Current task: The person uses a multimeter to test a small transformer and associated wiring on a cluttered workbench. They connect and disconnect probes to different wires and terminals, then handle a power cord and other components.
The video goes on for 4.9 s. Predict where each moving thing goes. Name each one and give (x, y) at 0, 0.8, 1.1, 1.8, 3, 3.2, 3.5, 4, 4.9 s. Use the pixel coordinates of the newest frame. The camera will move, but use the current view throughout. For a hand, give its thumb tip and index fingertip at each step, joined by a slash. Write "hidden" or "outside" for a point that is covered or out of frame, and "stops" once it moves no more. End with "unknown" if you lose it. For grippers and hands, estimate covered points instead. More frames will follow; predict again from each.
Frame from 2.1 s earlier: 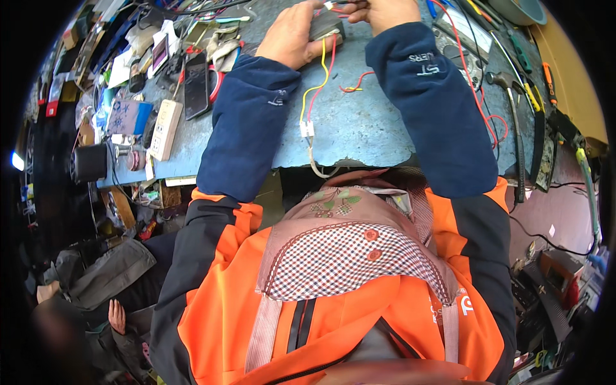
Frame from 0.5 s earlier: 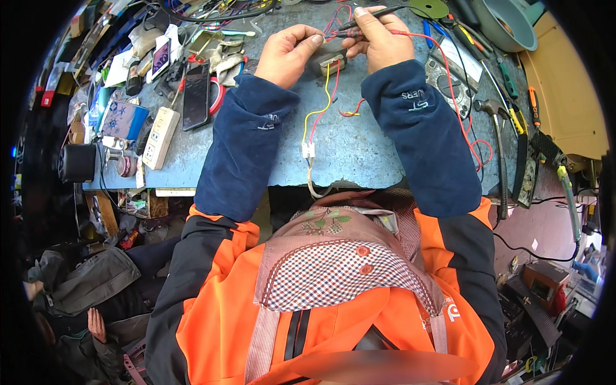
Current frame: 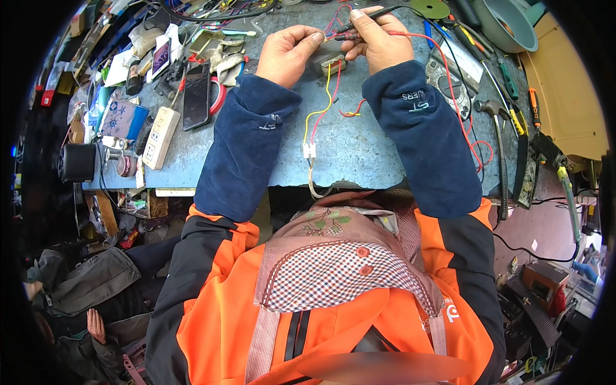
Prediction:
left hand: (320, 36)/(325, 38) (320, 36)/(324, 37) (320, 37)/(324, 37) (311, 37)/(315, 39) (309, 37)/(314, 39) (307, 37)/(312, 39) (317, 37)/(322, 39) (319, 37)/(324, 40) (312, 39)/(316, 40)
right hand: (354, 14)/(349, 22) (355, 13)/(350, 21) (353, 14)/(349, 19) (336, 18)/(337, 20) (337, 16)/(338, 21) (336, 15)/(337, 21) (357, 11)/(354, 13) (350, 13)/(348, 15) (340, 15)/(339, 19)

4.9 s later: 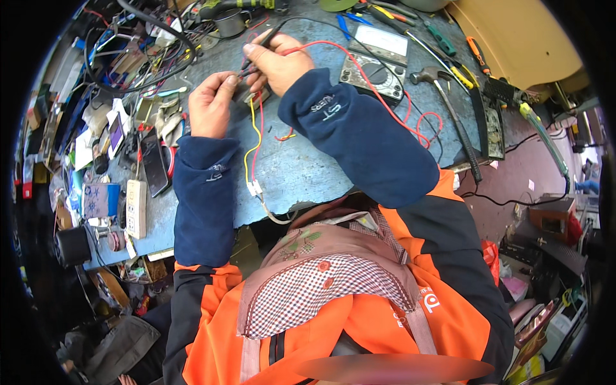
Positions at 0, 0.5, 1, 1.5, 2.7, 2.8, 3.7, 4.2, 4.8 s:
red and black multimeter probes: (261, 52) (263, 49) (263, 49) (263, 48) (317, 35) stops
white power cord with plug and connector: (269, 213) (269, 213) (269, 213) (269, 213) (269, 213) (269, 213) (269, 213) (390, 190) (361, 269)
left hand: (232, 78)/(238, 77) (232, 78)/(237, 77) (231, 78)/(237, 76) (232, 79)/(237, 77) (202, 77)/(201, 70) (204, 76)/(203, 69) (179, 80)/(179, 72) (163, 127)/(162, 116) (253, 214)/(253, 195)
right hand: (245, 48)/(248, 51) (245, 47)/(248, 50) (245, 47)/(247, 50) (245, 47)/(248, 49) (308, 23)/(303, 25) (301, 20)/(300, 20) (384, 221)/(384, 214) (435, 177)/(450, 173) (485, 252)/(458, 210)

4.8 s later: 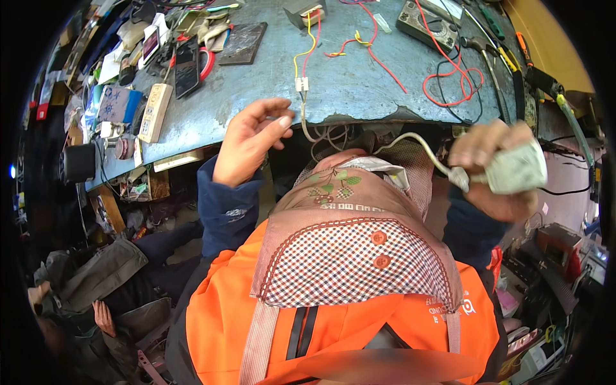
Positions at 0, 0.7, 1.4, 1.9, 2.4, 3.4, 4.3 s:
white power cord with plug and connector: (419, 141) (334, 95) (336, 102) (364, 147) (471, 154) (311, 171) outside
left hand: (285, 117)/(288, 103) (314, 83)/(314, 88) (315, 95)/(307, 99) (353, 153)/(362, 85) (376, 171)/(374, 161) (311, 141)/(319, 100) outside
right hand: (528, 191)/(504, 141) (315, 62)/(317, 55) (318, 49)/(324, 46) (355, 193)/(365, 153) unknown

